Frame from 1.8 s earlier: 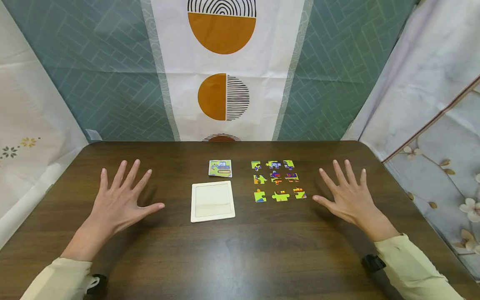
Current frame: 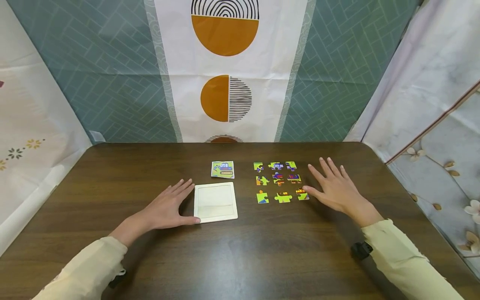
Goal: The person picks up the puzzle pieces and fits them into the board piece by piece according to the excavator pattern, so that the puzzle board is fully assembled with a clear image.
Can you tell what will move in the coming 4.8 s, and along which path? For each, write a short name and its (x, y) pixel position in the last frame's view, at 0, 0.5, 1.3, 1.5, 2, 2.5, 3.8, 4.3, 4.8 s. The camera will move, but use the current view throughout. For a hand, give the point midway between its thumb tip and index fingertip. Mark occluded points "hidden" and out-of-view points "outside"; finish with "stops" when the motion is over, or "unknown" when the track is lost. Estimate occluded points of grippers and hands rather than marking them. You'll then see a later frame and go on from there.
green corner puzzle piece with excavator arm: (259, 167) (259, 167) (259, 167) (259, 167) (259, 167) (258, 167) (255, 166) (243, 173) (229, 180)
right hand: (305, 176) (292, 171) (268, 163) (262, 161) (258, 163) (257, 166) (254, 166) (242, 173) (228, 181)

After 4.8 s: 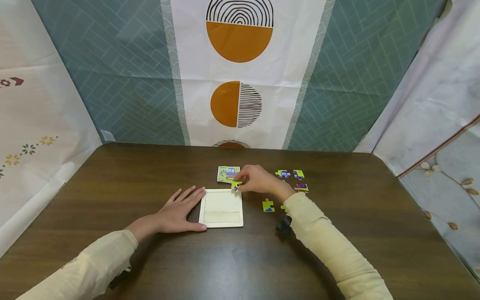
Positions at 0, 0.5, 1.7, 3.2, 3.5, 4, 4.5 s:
green corner puzzle piece with excavator arm: (236, 185) (226, 187) (210, 198) stops
right hand: (235, 186) (223, 189) (209, 198) (209, 198) (210, 198) (219, 191) (235, 179)

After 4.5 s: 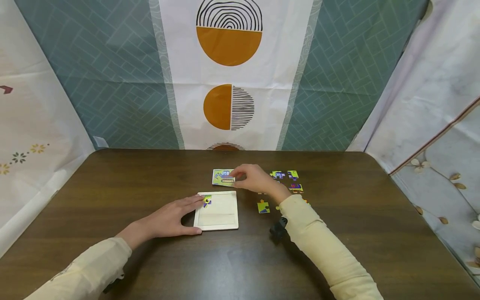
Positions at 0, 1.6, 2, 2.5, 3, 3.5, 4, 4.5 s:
puzzle piece with blue excavator cab: (277, 174) (276, 174) (276, 174) (276, 173) (274, 169) (269, 172) (260, 177) (252, 183)
right hand: (229, 181) (276, 172) (277, 174) (277, 174) (275, 170) (269, 173) (261, 179) (252, 185)

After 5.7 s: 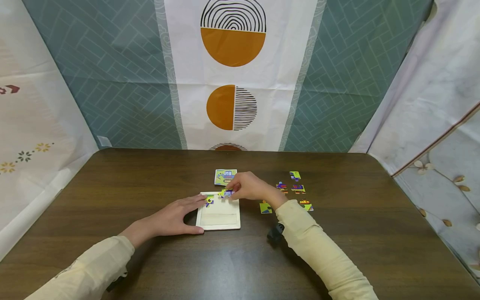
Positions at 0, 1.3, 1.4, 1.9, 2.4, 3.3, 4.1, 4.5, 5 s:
left hand: (204, 216) (204, 214) (207, 210) (212, 213) (212, 211) (212, 215) stops
right hand: (225, 196) (217, 200) (217, 201) (217, 201) (217, 201) (217, 201) (226, 189) (243, 174) (269, 163)

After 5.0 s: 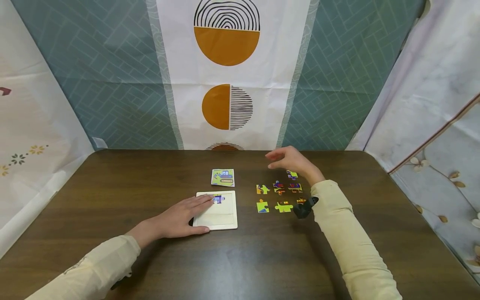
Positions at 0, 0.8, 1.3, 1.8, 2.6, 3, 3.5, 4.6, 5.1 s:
green corner puzzle piece with blue patch: (292, 175) (292, 175) (291, 174) (291, 174) (290, 171) (286, 168) (278, 171) (258, 178) (248, 185)
right hand: (266, 162) (289, 169) (289, 173) (289, 174) (287, 172) (283, 170) (275, 172) (254, 181) (243, 188)

